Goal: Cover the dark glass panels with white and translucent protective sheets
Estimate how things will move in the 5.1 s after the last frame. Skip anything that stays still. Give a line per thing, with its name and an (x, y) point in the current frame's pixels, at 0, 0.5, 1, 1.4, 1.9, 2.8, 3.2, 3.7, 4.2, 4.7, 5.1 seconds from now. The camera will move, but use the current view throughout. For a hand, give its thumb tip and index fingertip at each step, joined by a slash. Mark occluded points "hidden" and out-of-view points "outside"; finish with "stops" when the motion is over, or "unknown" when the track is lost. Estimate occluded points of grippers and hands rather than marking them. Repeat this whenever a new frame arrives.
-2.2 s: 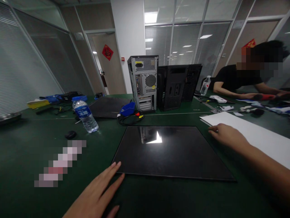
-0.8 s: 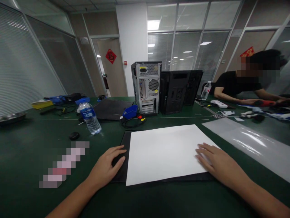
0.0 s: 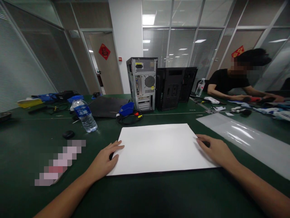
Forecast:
glossy translucent sheet: (245, 136) (245, 136) (245, 139) (246, 141) (191, 145) (162, 149) (161, 149) (159, 149) (158, 148) stops
left hand: (119, 155)/(124, 146) (119, 154)/(124, 145) (116, 184)/(125, 151) unknown

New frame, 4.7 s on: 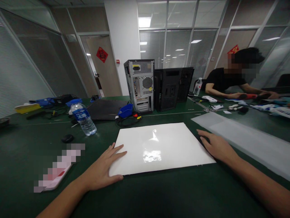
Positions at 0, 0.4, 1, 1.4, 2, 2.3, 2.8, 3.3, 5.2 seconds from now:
matte frosted sheet: (242, 137) (242, 137) (227, 137) (179, 145) (163, 146) (158, 151) (159, 151) (155, 147) (156, 146)
left hand: (121, 178)/(126, 152) (121, 178)/(126, 153) (120, 180)/(125, 153) (120, 180)/(126, 153) (121, 179)/(126, 151) (121, 181)/(126, 152) (115, 195)/(127, 155) (117, 169)/(125, 155) (118, 179)/(124, 156)
right hand: (202, 138)/(198, 131) (217, 136)/(219, 133) (207, 135)/(204, 127) (183, 162)/(172, 155) (192, 144)/(191, 136) (188, 147)/(187, 134) (182, 147)/(187, 134) (188, 159)/(180, 143) unknown

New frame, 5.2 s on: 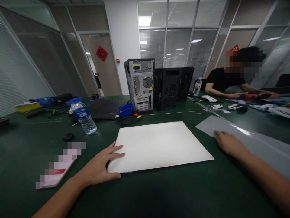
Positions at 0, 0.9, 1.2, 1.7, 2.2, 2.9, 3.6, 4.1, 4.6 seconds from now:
glossy translucent sheet: hidden (198, 138) (198, 138) (171, 146) (161, 147) (154, 146) stops

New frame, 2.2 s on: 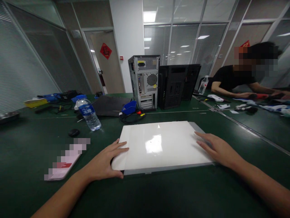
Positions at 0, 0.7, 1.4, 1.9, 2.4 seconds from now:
glossy translucent sheet: (166, 146) (160, 145) stops
right hand: (199, 143)/(195, 134) (193, 150)/(190, 134) (194, 159)/(186, 140) (195, 165)/(186, 142) (196, 165)/(186, 143)

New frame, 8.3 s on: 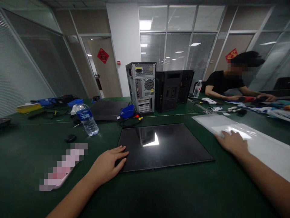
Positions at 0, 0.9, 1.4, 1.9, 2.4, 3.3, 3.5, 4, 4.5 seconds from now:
glossy translucent sheet: hidden (171, 143) (162, 145) (155, 146) (159, 148) stops
left hand: (125, 159)/(130, 152) (121, 152)/(120, 140) (120, 157)/(126, 145) (116, 157)/(123, 146) (120, 160)/(126, 149) (123, 159)/(126, 150) (122, 157)/(125, 150) (123, 160)/(128, 153) (123, 160)/(128, 154)

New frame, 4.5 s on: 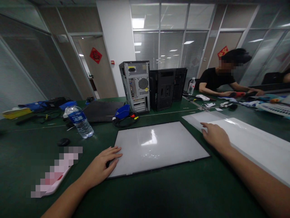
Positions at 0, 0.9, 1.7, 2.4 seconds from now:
matte frosted sheet: (237, 138) (204, 136) (163, 143) (151, 146)
right hand: (203, 130)/(202, 124) (188, 134)/(184, 127) (184, 138)/(183, 133) (175, 145)/(174, 140)

